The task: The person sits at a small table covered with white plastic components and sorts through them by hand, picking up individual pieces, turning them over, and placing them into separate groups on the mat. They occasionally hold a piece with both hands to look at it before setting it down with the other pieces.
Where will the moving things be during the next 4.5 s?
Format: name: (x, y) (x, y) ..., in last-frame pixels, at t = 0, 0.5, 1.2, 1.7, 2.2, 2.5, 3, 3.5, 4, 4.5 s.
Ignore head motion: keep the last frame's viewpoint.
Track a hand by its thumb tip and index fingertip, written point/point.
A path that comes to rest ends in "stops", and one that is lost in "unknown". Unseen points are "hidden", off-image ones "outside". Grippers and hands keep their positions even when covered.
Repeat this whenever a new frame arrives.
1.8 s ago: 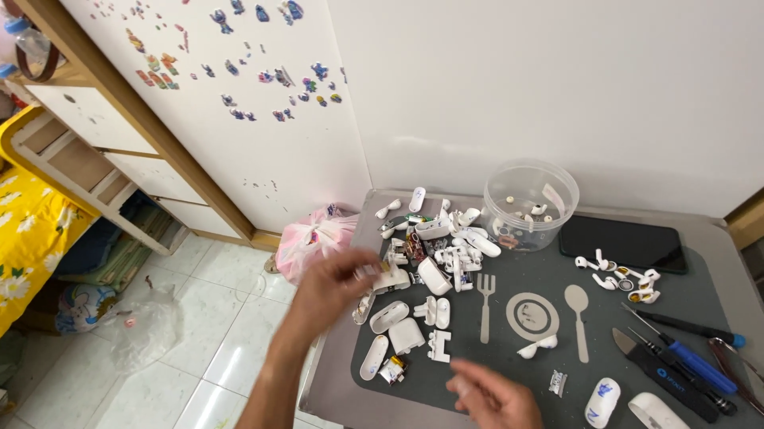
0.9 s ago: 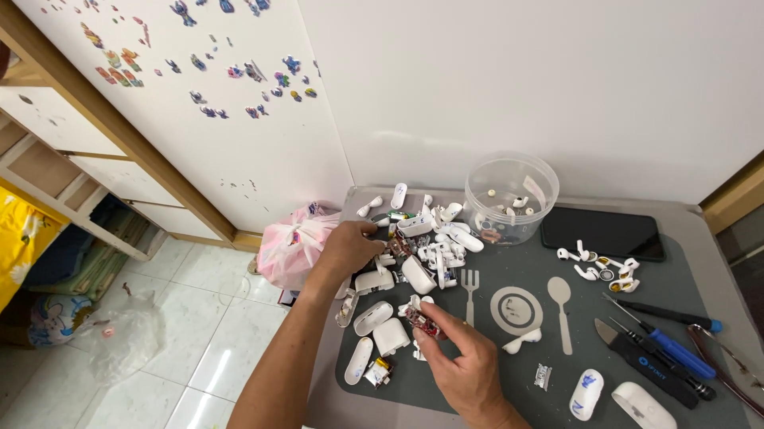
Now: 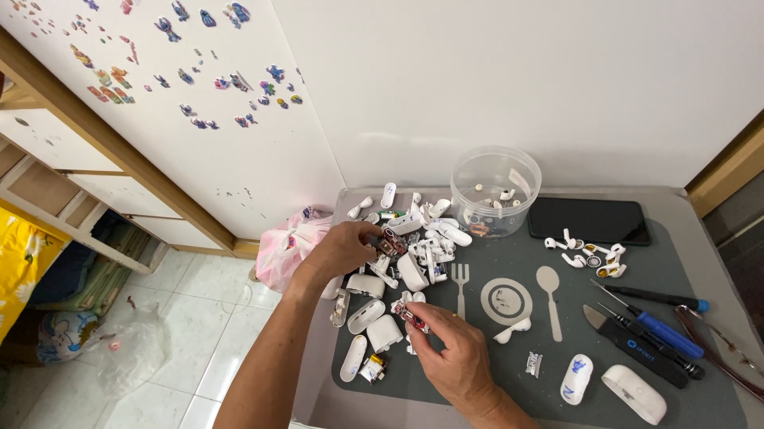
red circuit board with white ends: (412, 317) (409, 317) (411, 305) (459, 358) (456, 362) (456, 364) (453, 363) (452, 343) hidden hidden
red circuit board with silver battery: (389, 243) (391, 241) (366, 220) (370, 262) (421, 315) (420, 319) (418, 310) (334, 232) hidden hidden
left hand: (371, 254)/(381, 237) (385, 251)/(390, 229) (354, 214)/(356, 201) (366, 272)/(366, 253) (407, 326)/(407, 331) (402, 331)/(409, 336) (399, 314)/(407, 304) (350, 238)/(340, 219) (383, 240)/(378, 234) (395, 244)/(390, 249)
right hand: (412, 332)/(411, 303) (412, 333)/(410, 306) (420, 322)/(419, 294) (448, 306)/(446, 330) (439, 314)/(425, 306) (436, 321)/(430, 306) (433, 321)/(431, 306) (417, 331)/(415, 311) (424, 327)/(421, 308) (431, 324)/(426, 305)

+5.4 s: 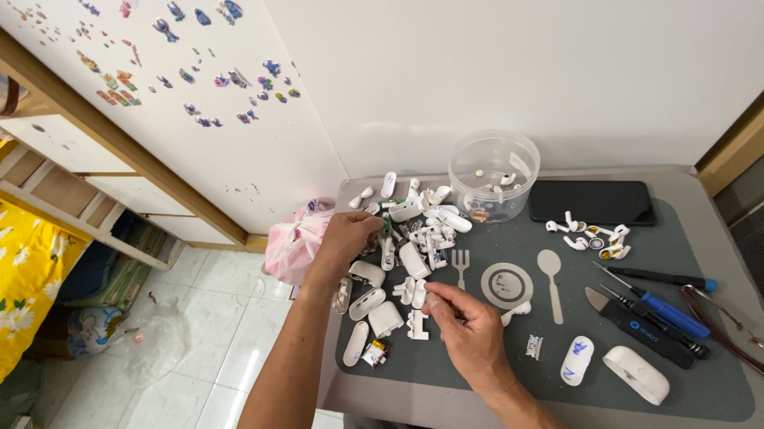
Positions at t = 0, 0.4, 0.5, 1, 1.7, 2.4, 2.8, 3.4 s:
green circuit board with battery: (386, 224) (398, 236) (399, 238) (380, 241) (407, 293) (407, 285) (402, 274) (415, 292)
left hand: (378, 224)/(383, 227) (386, 246)/(387, 233) (385, 251)/(388, 233) (366, 247)/(371, 229) (400, 292)/(409, 265) (398, 289)/(403, 267) (393, 282)/(401, 265) (404, 304)/(414, 283)
right hand: (432, 304)/(425, 288) (432, 304)/(425, 288) (432, 303)/(426, 288) (430, 303)/(425, 285) (423, 299)/(428, 278) (429, 297)/(429, 279) (440, 289)/(435, 272) (433, 300)/(419, 287)

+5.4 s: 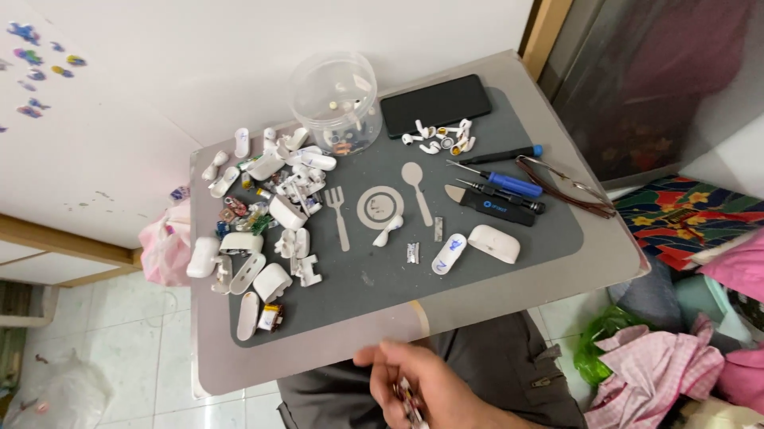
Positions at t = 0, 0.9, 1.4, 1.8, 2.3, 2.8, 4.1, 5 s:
red circuit board with white ends: (408, 403) (373, 311) (363, 305) (252, 239) (272, 236) stops
blue circuit board: (223, 228) (223, 228) (223, 228) (223, 228) hidden hidden (329, 293) (325, 300)
left hand: (80, 360)/(89, 335) (286, 315)/(282, 270) (357, 318)/(347, 289) (245, 241)/(233, 225) (196, 214)/(221, 205) (202, 219)/(210, 216) (305, 292)/(313, 275) (301, 306)/(302, 290)
right hand: (390, 346)/(360, 364) (407, 242)/(353, 246) (398, 249)/(349, 248) (378, 284)/(347, 269) (365, 310)/(348, 301) (371, 316)/(355, 311) (345, 279)/(337, 268) (350, 299)/(345, 286)

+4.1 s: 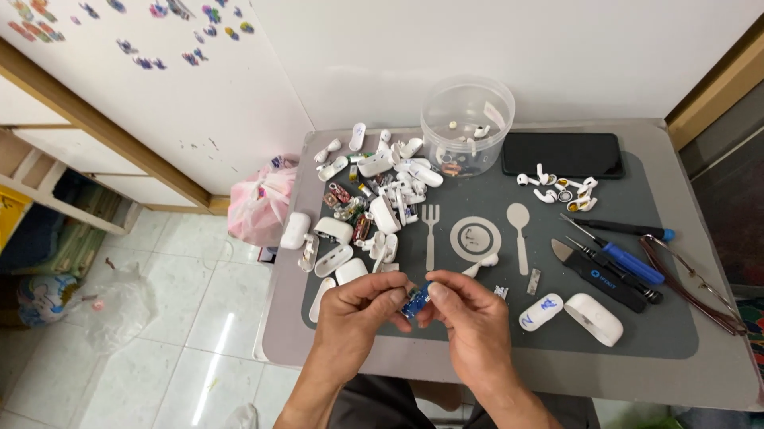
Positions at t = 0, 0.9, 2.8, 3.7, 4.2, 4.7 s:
blue circuit board: (415, 302) (408, 304) hidden hidden (321, 228) (321, 228)
small silver battery with yellow tape: hidden hidden (328, 183) (347, 228) (361, 267) (359, 271)
left hand: (399, 295)/(409, 281) (386, 305)/(390, 290) (309, 179)/(324, 179) (339, 244)/(335, 210) (358, 288)/(359, 253) (356, 295)/(351, 269)
right hand: (436, 294)/(428, 280) (428, 312)/(425, 297) (418, 332)/(411, 331) (405, 298)/(398, 280) (372, 281)/(372, 260) (379, 278)/(366, 258)

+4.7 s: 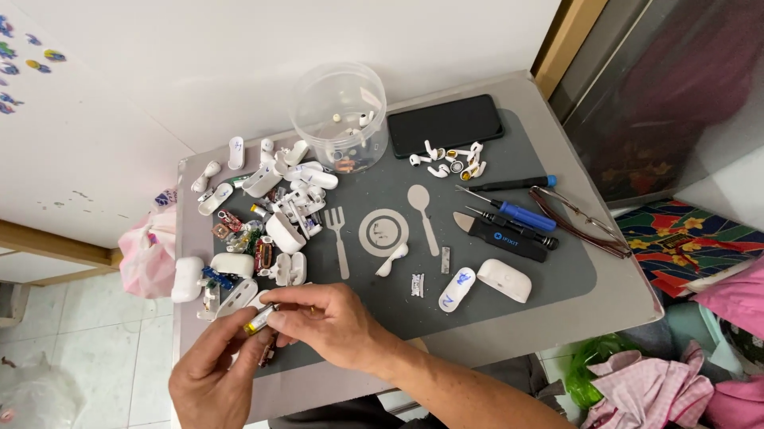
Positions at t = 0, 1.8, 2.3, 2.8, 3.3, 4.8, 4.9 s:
red circuit board with silver battery: (228, 224) (228, 224) (228, 224) (228, 224) (229, 205) (202, 205) (211, 235)
small silver battery with yellow tape: (260, 318) (197, 224) (212, 228) hidden hidden hidden hidden
left hand: (267, 343)/(255, 316) (184, 227)/(184, 217) (191, 228)/(193, 235) (214, 217)/(233, 210) (221, 211)/(226, 205) (192, 222)/(193, 178) (202, 250)/(196, 203)
right hand: (279, 323)/(262, 303) (324, 349)/(312, 332) unknown

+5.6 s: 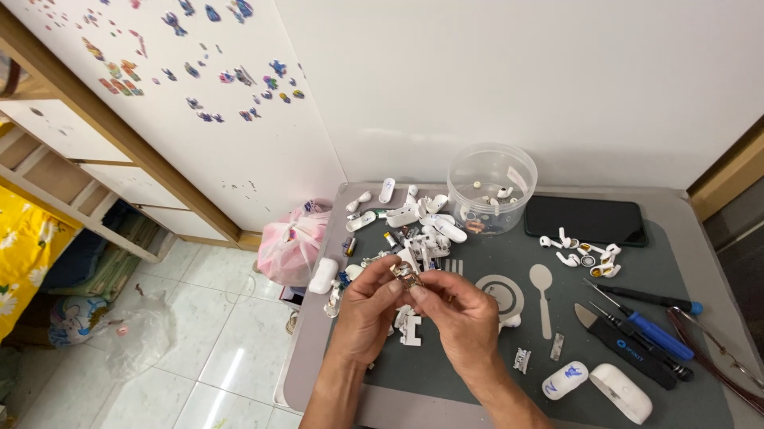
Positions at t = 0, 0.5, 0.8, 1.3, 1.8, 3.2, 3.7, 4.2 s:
red circuit board with silver battery: (405, 273) (405, 285) (397, 283) (397, 284) (399, 286) (329, 260) (352, 220) hidden
left hand: (399, 287)/(401, 263) (409, 306)/(416, 270) (397, 303)/(404, 268) (397, 304)/(400, 268) (402, 306)/(402, 273) (332, 272)/(326, 251) (363, 228)/(360, 221) (390, 239)/(395, 234)
right hand: (419, 296)/(420, 279) (420, 303)/(420, 295) (415, 303)/(416, 293) (410, 304)/(416, 291) (417, 302)/(418, 288) (415, 400)/(409, 394) unknown

